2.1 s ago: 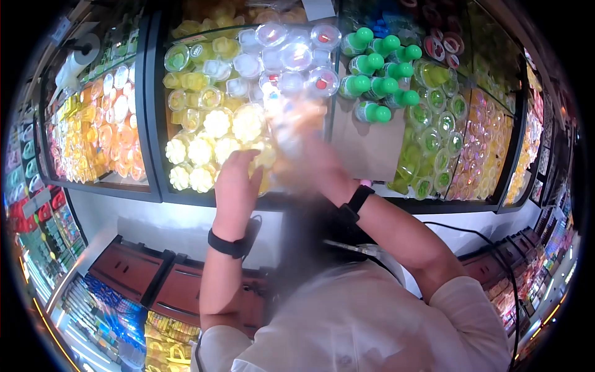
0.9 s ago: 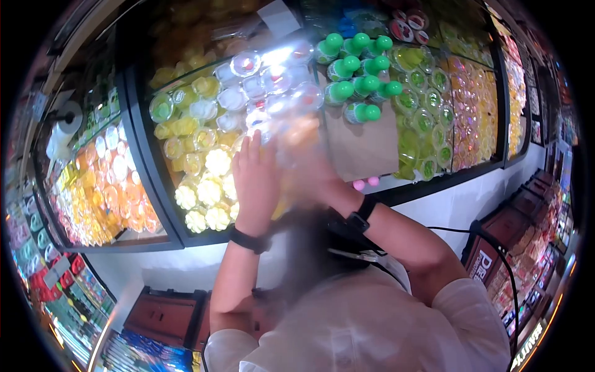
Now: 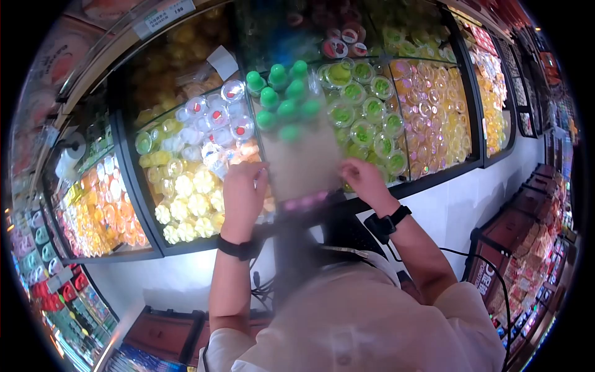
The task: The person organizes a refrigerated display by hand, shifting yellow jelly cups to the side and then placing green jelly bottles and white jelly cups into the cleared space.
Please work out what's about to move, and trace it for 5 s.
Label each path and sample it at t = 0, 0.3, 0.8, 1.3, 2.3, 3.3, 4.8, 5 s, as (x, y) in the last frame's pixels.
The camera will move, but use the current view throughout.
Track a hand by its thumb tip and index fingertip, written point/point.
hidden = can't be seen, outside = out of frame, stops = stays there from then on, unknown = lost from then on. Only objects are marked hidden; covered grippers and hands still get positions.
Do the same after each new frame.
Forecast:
green-capped jelly bottle: (289, 133) (289, 133) (289, 133) (289, 133) (289, 133) (289, 133) (326, 136) (331, 138)
green-capped jelly bottle: (311, 109) (311, 109) hidden hidden (318, 97) (316, 81) (304, 91) (304, 91)
green-capped jelly bottle: (296, 89) (296, 89) (292, 89) (289, 91) (282, 95) stops
left hand: (263, 174)/(265, 166) (268, 169)/(262, 158) (274, 102)/(262, 89) (263, 103)/(253, 95) (276, 133)/(272, 110) (279, 124)/(275, 104) (303, 161)/(293, 132) (326, 167)/(312, 135)
right hand: (345, 174)/(343, 166) (365, 161)/(362, 154) (300, 89)/(294, 86) (288, 95)/(285, 90) (327, 94)/(320, 86) (322, 87)/(316, 69) (344, 122)/(331, 107) (352, 118)/(339, 102)

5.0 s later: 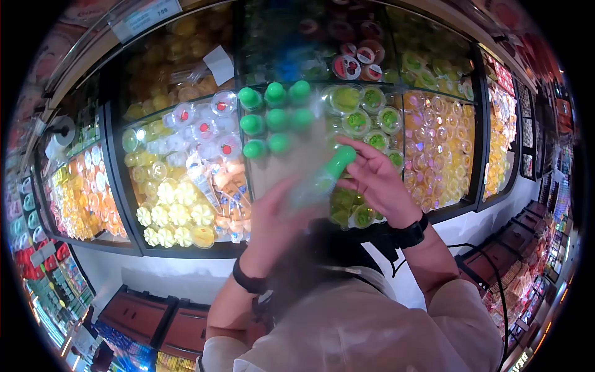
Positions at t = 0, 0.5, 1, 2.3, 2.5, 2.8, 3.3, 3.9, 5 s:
green-capped jelly bottle: (323, 179) (306, 140) stops
left hand: (310, 213)/(302, 175) (281, 187)/(275, 168) (283, 154)/(281, 136) (253, 158)/(253, 140) (252, 159)/(254, 141) (246, 187)/(244, 173) (272, 244)/(273, 239) (270, 240)/(269, 242) (362, 100)/(371, 70)
right hand: (349, 167)/(339, 142) (316, 149)/(310, 131) (308, 152)/(301, 138) (307, 151)/(310, 137) (305, 153)/(310, 135) (326, 167)/(330, 143) (310, 250)/(309, 240) (307, 245)/(308, 237) (433, 200)/(430, 195)

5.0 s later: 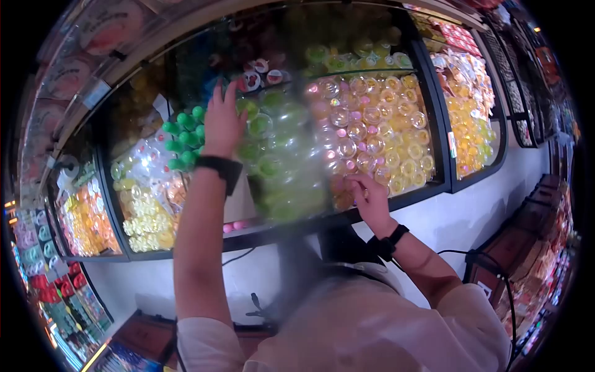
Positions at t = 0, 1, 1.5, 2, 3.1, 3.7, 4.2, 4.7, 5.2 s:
green jelly cup: (245, 109) (297, 229) (284, 206) (280, 208) (261, 202) stops
left hand: (242, 106)/(235, 79) (281, 239)/(276, 221) (266, 207)/(258, 203) (277, 204)/(266, 200) (247, 202)/(246, 200) (247, 200)/(244, 196) (249, 205)/(247, 199) (246, 203)/(243, 200) (250, 205)/(244, 203)
right hand: (355, 183)/(350, 179) (295, 240)/(281, 219) (298, 203)/(291, 187) (292, 232)/(278, 218) (276, 214)/(268, 203) (265, 231)/(260, 218) (270, 216)/(265, 200) (266, 221)/(262, 212) (275, 218)/(267, 199)

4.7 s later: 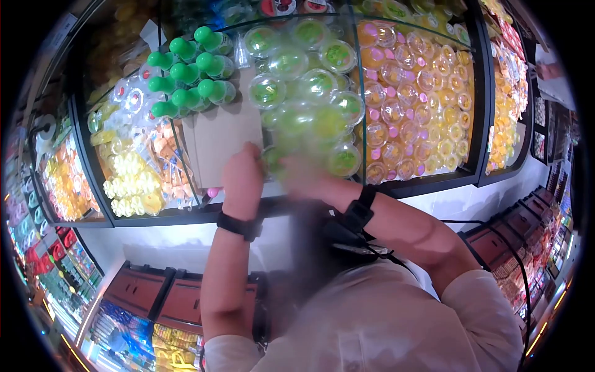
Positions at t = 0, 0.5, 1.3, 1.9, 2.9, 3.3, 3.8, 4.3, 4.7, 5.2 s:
green jelly cup: hidden (306, 174) (303, 237) (284, 172) (294, 171) (303, 173) hidden hidden hidden hidden
green jelly cup: (329, 124) (329, 124) (329, 124) (329, 124) (329, 124) (328, 131) (298, 175) (314, 172) stops
left hand: (256, 161)/(253, 157) (263, 165)/(255, 162) (276, 239)/(276, 234) (273, 178)/(273, 154) (275, 170)/(272, 146) (279, 168)/(272, 141) (296, 206)/(286, 161) (301, 180)/(304, 147) (292, 179)/(295, 156) (294, 182)/(296, 160)
right hand: (282, 187)/(276, 173) (294, 185)/(285, 159) (318, 207)/(299, 204) (290, 175)/(280, 161) (353, 157)/(354, 136) (341, 145)/(339, 125) (321, 172)/(308, 156) (347, 177)/(342, 168) (336, 190)/(326, 176) (328, 172)/(321, 162)

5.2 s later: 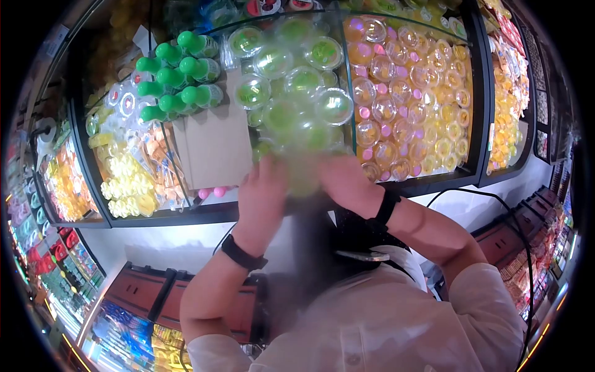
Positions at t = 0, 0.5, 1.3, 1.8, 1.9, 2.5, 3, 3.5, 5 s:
green jelly cup: (302, 177) (309, 177) (321, 164) hidden hidden hidden hidden hidden hidden
orange jelly cup with pink spot: hidden hidden hidden hidden hidden hidden hidden (449, 79) (510, 140)
orange jelly cup with pink spot: hidden hidden hidden hidden hidden hidden hidden (395, 85) (472, 154)
left hand: (281, 184)/(281, 161) (291, 194)/(296, 173) (301, 194)/(312, 173) (317, 182)/(312, 140) (317, 183)/(313, 143) (370, 185)/(367, 174) (401, 114)/(390, 112) (410, 95)/(390, 80) (476, 155)/(465, 136)
right hand: (315, 173)/(308, 162) (321, 174)/(317, 168) (348, 175)/(339, 154) (330, 188)/(326, 150) (331, 189)/(324, 152) (445, 203)/(444, 198) (493, 173)/(490, 169) (444, 87)/(431, 62) (520, 140)/(501, 124)

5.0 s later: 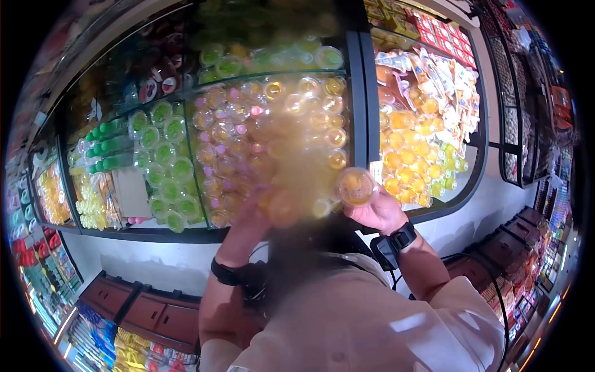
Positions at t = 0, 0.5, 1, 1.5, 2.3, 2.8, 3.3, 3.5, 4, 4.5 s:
orange jelly cup with pink spot: (355, 186) (354, 183) (350, 189) (354, 188) (354, 189) (338, 146) (296, 93) (299, 89) (302, 86) (305, 84)
orange jelly cup with pink spot: (282, 207) (252, 188) (252, 199) (246, 207) (249, 218) (251, 155) (276, 88) stops
left hand: (278, 210)/(283, 187) (246, 192)/(253, 175) (271, 213)/(255, 196) (259, 216)/(245, 202) (257, 224)/(243, 214) (260, 170)/(248, 149) (278, 101)/(271, 82) stops
right hand: (372, 185)/(344, 168) (351, 195)/(351, 169) (349, 200)/(352, 181) (350, 199)/(356, 179) (349, 199)/(357, 180) (339, 155)/(341, 131) (288, 102)/(289, 97) (298, 99)/(301, 90) stops

